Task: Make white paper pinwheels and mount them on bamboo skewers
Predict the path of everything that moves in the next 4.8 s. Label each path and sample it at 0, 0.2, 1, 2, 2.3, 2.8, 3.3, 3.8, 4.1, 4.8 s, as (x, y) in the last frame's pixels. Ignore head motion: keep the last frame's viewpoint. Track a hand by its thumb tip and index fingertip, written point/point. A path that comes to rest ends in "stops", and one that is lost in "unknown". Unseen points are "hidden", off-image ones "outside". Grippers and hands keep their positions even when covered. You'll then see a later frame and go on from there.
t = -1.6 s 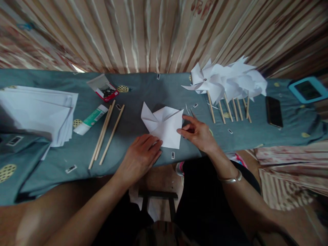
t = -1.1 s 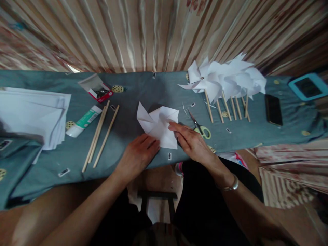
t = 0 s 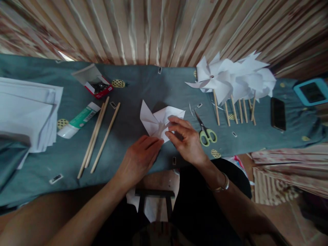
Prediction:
partly folded white paper pinwheel: (162, 125) (162, 125) (161, 124) (160, 124) (160, 124) (159, 125) (159, 127) (162, 125) (162, 127) (156, 134)
left hand: (160, 148)/(165, 144) (160, 148)/(165, 144) (160, 148)/(165, 145) (159, 148)/(163, 145) (160, 148)/(163, 146) (159, 148)/(163, 145) (159, 148)/(162, 146) (159, 148)/(162, 145) (145, 143)/(153, 139) (158, 160)/(158, 156)
right hand: (167, 133)/(165, 133) (168, 133)/(166, 129) (168, 135)/(162, 134) (165, 134)/(158, 129) (167, 137)/(155, 126) (166, 139)/(156, 128) (168, 135)/(158, 128) (179, 115)/(174, 103) (180, 119)/(178, 110) (176, 141)/(175, 133)

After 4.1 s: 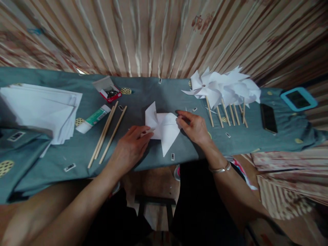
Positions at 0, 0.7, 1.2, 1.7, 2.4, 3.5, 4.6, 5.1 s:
partly folded white paper pinwheel: (162, 126) (157, 132) (157, 130) stops
left hand: (148, 139)/(154, 135) (159, 155)/(159, 151) (155, 151)/(156, 150) (154, 148)/(158, 145) (157, 150)/(161, 149) (156, 149)/(161, 150) (157, 150)/(160, 151) (157, 149)/(157, 151)
right hand: (178, 120)/(176, 113) (174, 138)/(173, 133) (178, 136)/(166, 127) (165, 137)/(161, 137) (164, 140)/(155, 133) (165, 140)/(156, 136) (161, 139)/(152, 137) (159, 138)/(153, 137)

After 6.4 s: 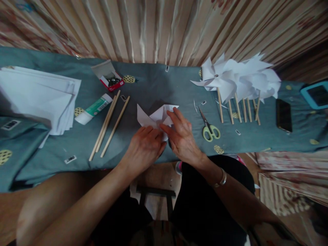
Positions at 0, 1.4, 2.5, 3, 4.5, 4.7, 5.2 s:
partly folded white paper pinwheel: (158, 122) (156, 124) (152, 121) (150, 118) (161, 118) stops
left hand: (164, 141)/(161, 138) (143, 135)/(144, 131) (156, 124)/(152, 118) (151, 120)/(147, 114) (167, 121)/(161, 114) (168, 122)/(161, 114) (167, 120)/(159, 111)
right hand: (169, 133)/(158, 125) (162, 138)/(157, 130) (161, 142)/(157, 121) (181, 127)/(174, 112) (167, 124)/(168, 126) (167, 124)/(168, 126) (166, 125)/(167, 129)

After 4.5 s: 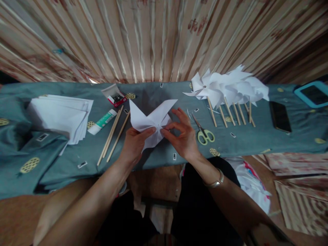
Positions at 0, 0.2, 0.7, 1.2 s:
right hand: (163, 130)/(164, 132) (162, 130)/(163, 132) (161, 131)/(162, 134) (172, 122)/(173, 121)

